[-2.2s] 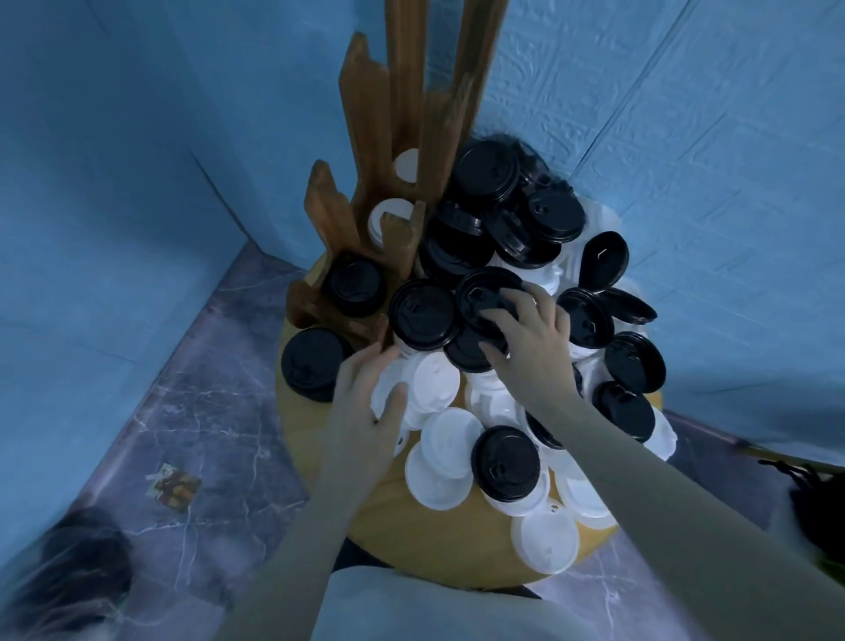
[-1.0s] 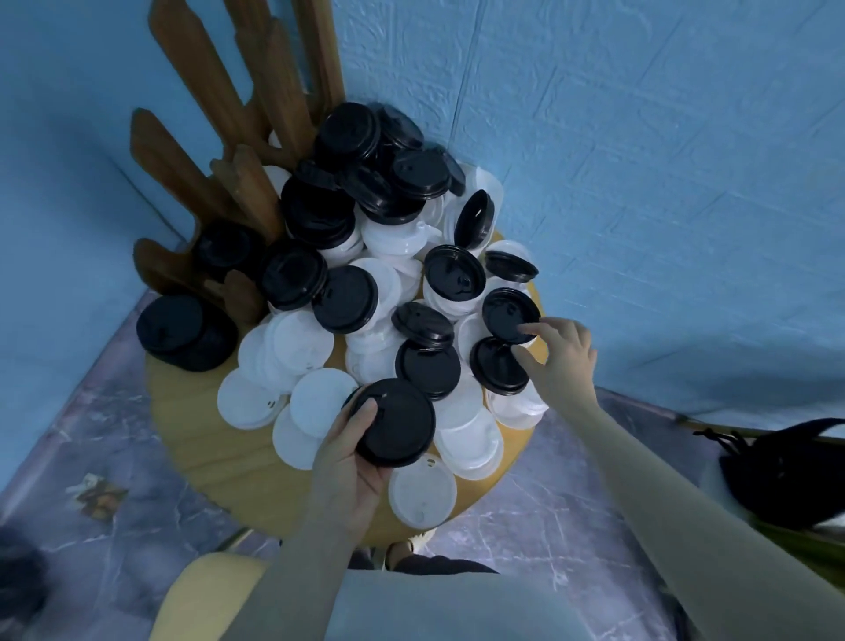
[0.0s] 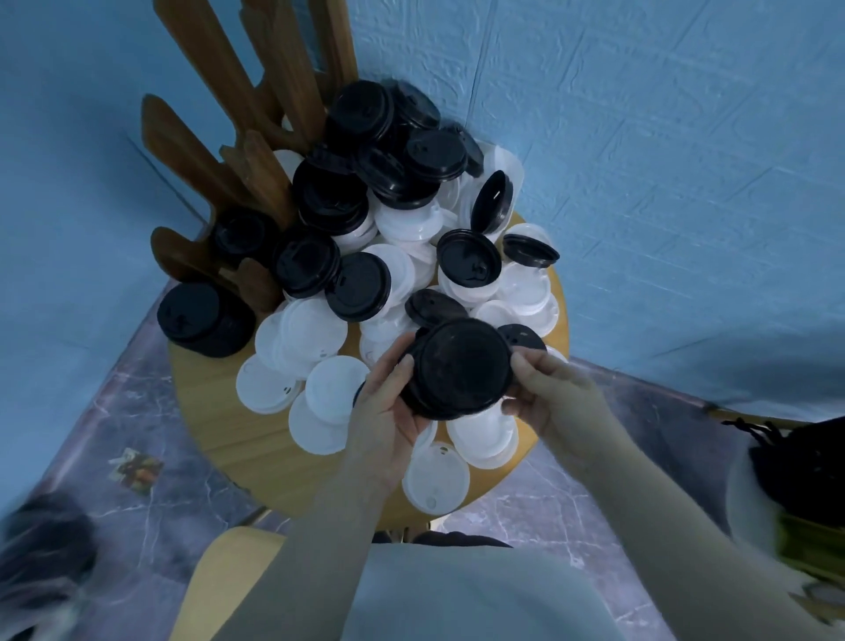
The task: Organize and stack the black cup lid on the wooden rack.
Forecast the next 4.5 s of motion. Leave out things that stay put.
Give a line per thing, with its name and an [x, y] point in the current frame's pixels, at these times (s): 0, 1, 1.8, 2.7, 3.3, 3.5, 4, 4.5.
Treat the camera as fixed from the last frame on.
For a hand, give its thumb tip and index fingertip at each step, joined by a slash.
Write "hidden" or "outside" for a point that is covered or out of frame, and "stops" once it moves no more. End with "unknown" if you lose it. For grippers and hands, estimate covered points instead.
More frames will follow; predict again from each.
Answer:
stack of black cup lids: [433, 381] [426, 426] [412, 418] [349, 383] [342, 368] [352, 368] [382, 378] [378, 412]
black cup lid: [523, 342] [514, 348] [422, 416] hidden hidden hidden hidden hidden
black cup lid: [436, 308] [436, 308] [436, 308] [433, 309] [431, 306] [416, 313] [383, 373] hidden
left hand: [412, 359]/[417, 336] [404, 413]/[404, 385] [391, 404]/[393, 375] [340, 376]/[332, 341] [331, 362]/[325, 329] [333, 357]/[334, 330] [361, 369]/[354, 338] [361, 406]/[353, 368]
right hand: [511, 363]/[494, 358] [495, 363]/[535, 321] [400, 458]/[419, 366] [422, 322]/[459, 298] [414, 315]/[453, 291] [393, 334]/[432, 294] [391, 375]/[416, 339] [411, 413]/[410, 386]

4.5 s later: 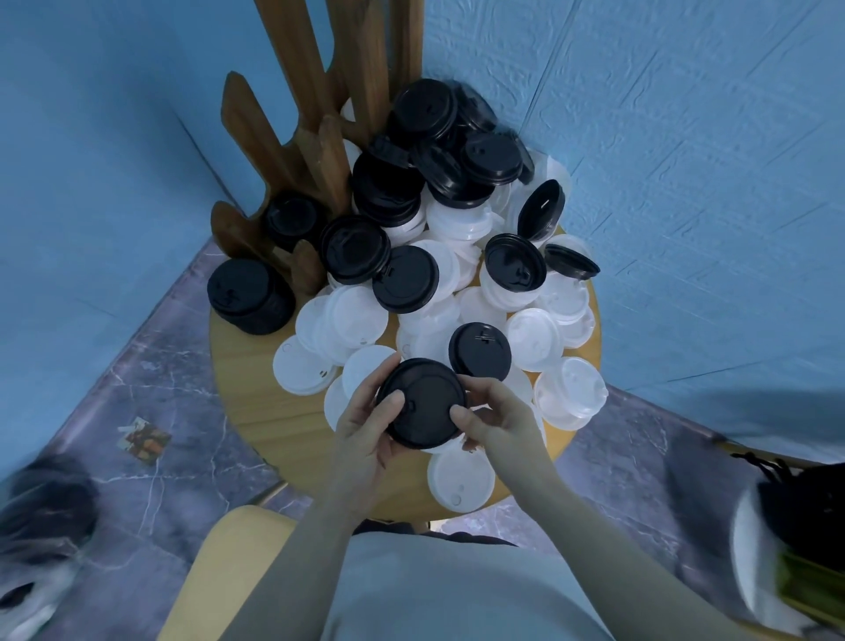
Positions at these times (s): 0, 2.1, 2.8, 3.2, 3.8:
stack of black cup lids: [421, 403] [372, 447] [335, 423] [370, 412] [382, 380]
black cup lid: hidden [417, 394] [415, 387] [376, 411] hidden
left hand: [407, 395]/[400, 357] [368, 434]/[351, 402] [329, 413]/[309, 385] [328, 383]/[347, 362] [354, 371]/[357, 342]
right hand: [452, 407]/[454, 381] [408, 419]/[405, 393] [401, 415]/[419, 344] [388, 439]/[351, 361] [410, 371]/[405, 338]

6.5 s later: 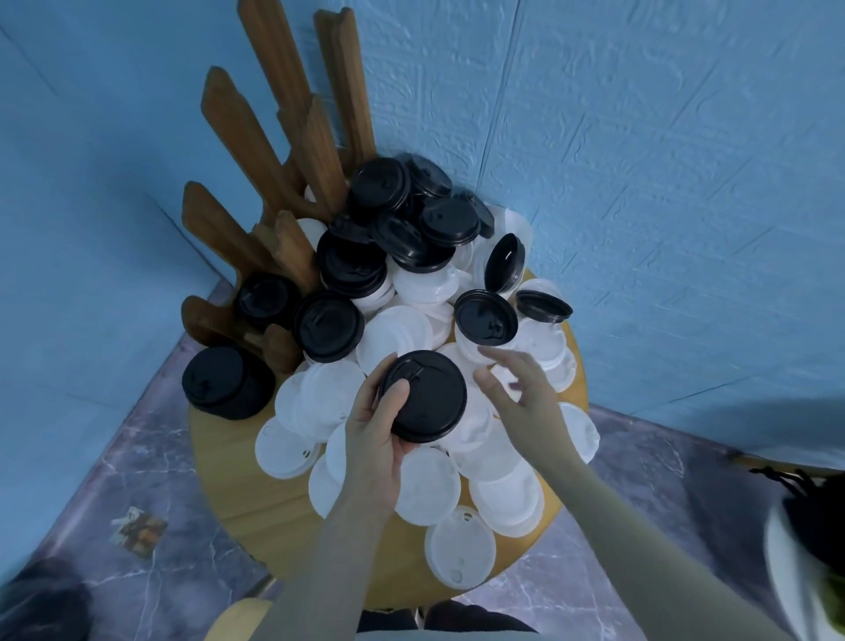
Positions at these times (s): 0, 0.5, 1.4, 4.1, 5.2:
stack of black cup lids: [422, 395] [415, 388] [427, 413] hidden [208, 365]
black cup lid: [485, 317] [481, 319] [432, 409] hidden hidden
left hand: [409, 384]/[398, 356] [398, 378]/[392, 346] [389, 391]/[386, 375] unknown
right hand: [475, 372]/[474, 348] [485, 347]/[486, 340] [474, 396]/[458, 382] unknown

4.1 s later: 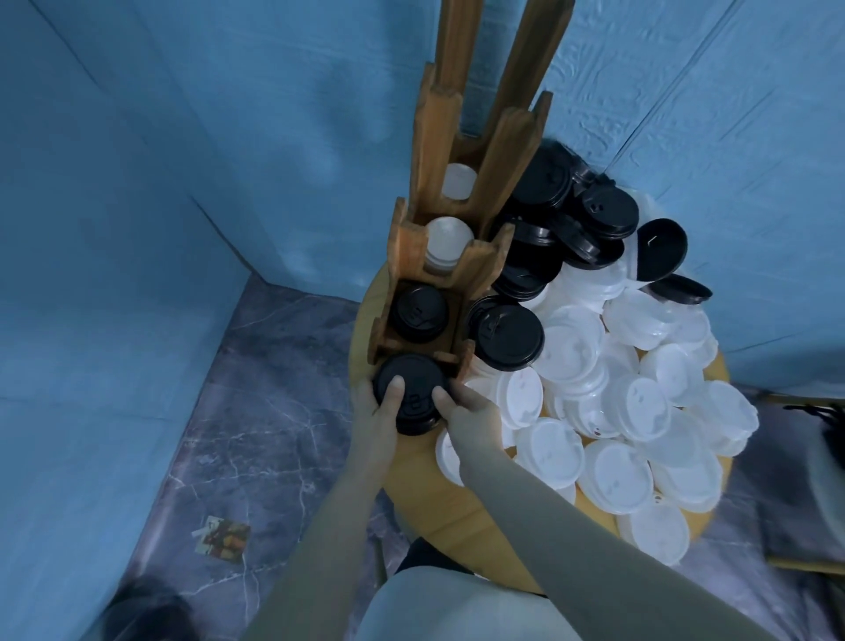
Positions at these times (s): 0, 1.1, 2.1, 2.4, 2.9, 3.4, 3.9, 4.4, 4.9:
stack of black cup lids: [507, 336] [508, 336] [499, 410] [478, 415] [462, 406] [475, 372] [530, 368] [540, 355] [529, 342]
black cup lid: [483, 317] [483, 317] [483, 317] [494, 328] [496, 325] [572, 316] [549, 370] hidden hidden

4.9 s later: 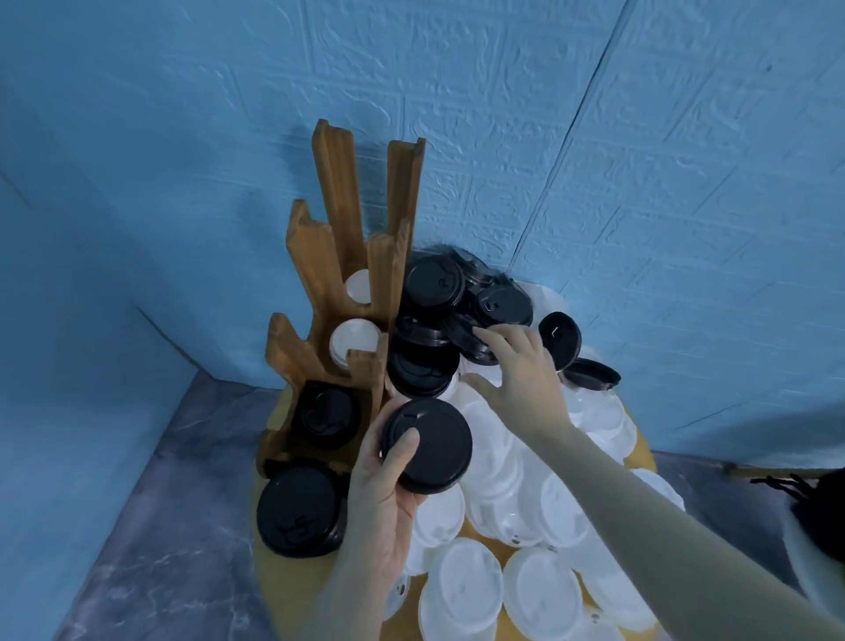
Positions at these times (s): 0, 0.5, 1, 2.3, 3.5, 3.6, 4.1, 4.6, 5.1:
stack of black cup lids: [428, 444] [446, 414] [504, 438] [542, 441] [579, 449] [576, 449] [558, 450] [544, 453] [545, 448]
black cup lid: [467, 337] [474, 342] [503, 433] hidden hidden hidden hidden hidden hidden
black cup lid: [560, 340] [560, 340] [560, 340] [559, 340] [582, 446] hidden hidden hidden hidden
black cup lid: [591, 374] [591, 374] [591, 374] [591, 374] [591, 374] [591, 374] [588, 373] [579, 371] [563, 421]
left hand: [419, 438]/[406, 399] [429, 400]/[414, 378] [467, 420]/[464, 398] [538, 430]/[509, 399] [559, 431]/[539, 409] [558, 435]/[540, 411] [561, 451]/[522, 410] [549, 450]/[507, 412] [528, 425]/[511, 406]
right hand: [465, 378]/[478, 334] [488, 360]/[489, 339] [551, 444]/[535, 436] [559, 345]/[564, 340] [599, 445]/[588, 418] [599, 446]/[589, 418] [607, 397]/[604, 375] [605, 376]/[594, 373] [624, 408]/[602, 400]

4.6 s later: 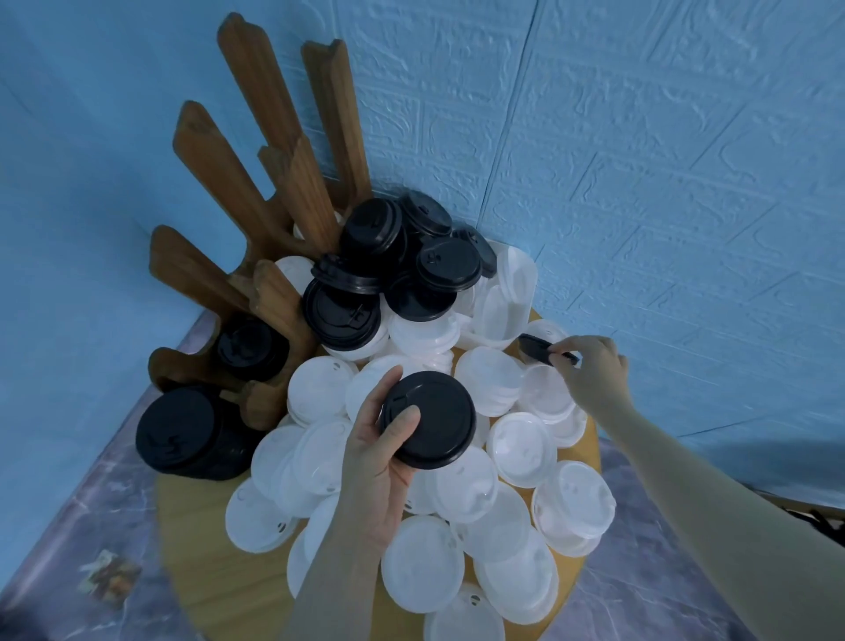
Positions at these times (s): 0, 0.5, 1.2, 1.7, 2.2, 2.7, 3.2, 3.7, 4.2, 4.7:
stack of black cup lids: [428, 419] [428, 413] [379, 400] [320, 386] [315, 372] [334, 369] [308, 459] [273, 456] [288, 458] [270, 502]
black cup lid: [545, 350] [478, 394] [386, 395] hidden hidden hidden hidden hidden hidden hidden
black cup lid: [347, 276] [347, 276] [347, 276] [344, 279] [350, 290] [336, 365] hidden hidden hidden hidden
black cup lid: [342, 315] [342, 315] [342, 315] [342, 315] [342, 315] [342, 315] [342, 315] [335, 329] [324, 422] [303, 476]
left hand: [425, 415]/[406, 370] [403, 383]/[410, 364] [363, 394]/[355, 355] [307, 378]/[294, 345] [293, 355]/[292, 331] [316, 354]/[321, 333] [292, 459]/[288, 411] [258, 458]/[241, 416] [249, 441]/[260, 413] [248, 486]/[245, 450]
right hand: [560, 357]/[549, 352] [518, 383]/[501, 370] [419, 388]/[416, 361] [353, 307]/[357, 267] [363, 282]/[364, 273] [350, 397]/[339, 376] [333, 438]/[327, 409] [343, 326]/[339, 289] [351, 406]/[351, 389] [335, 458]/[333, 446]

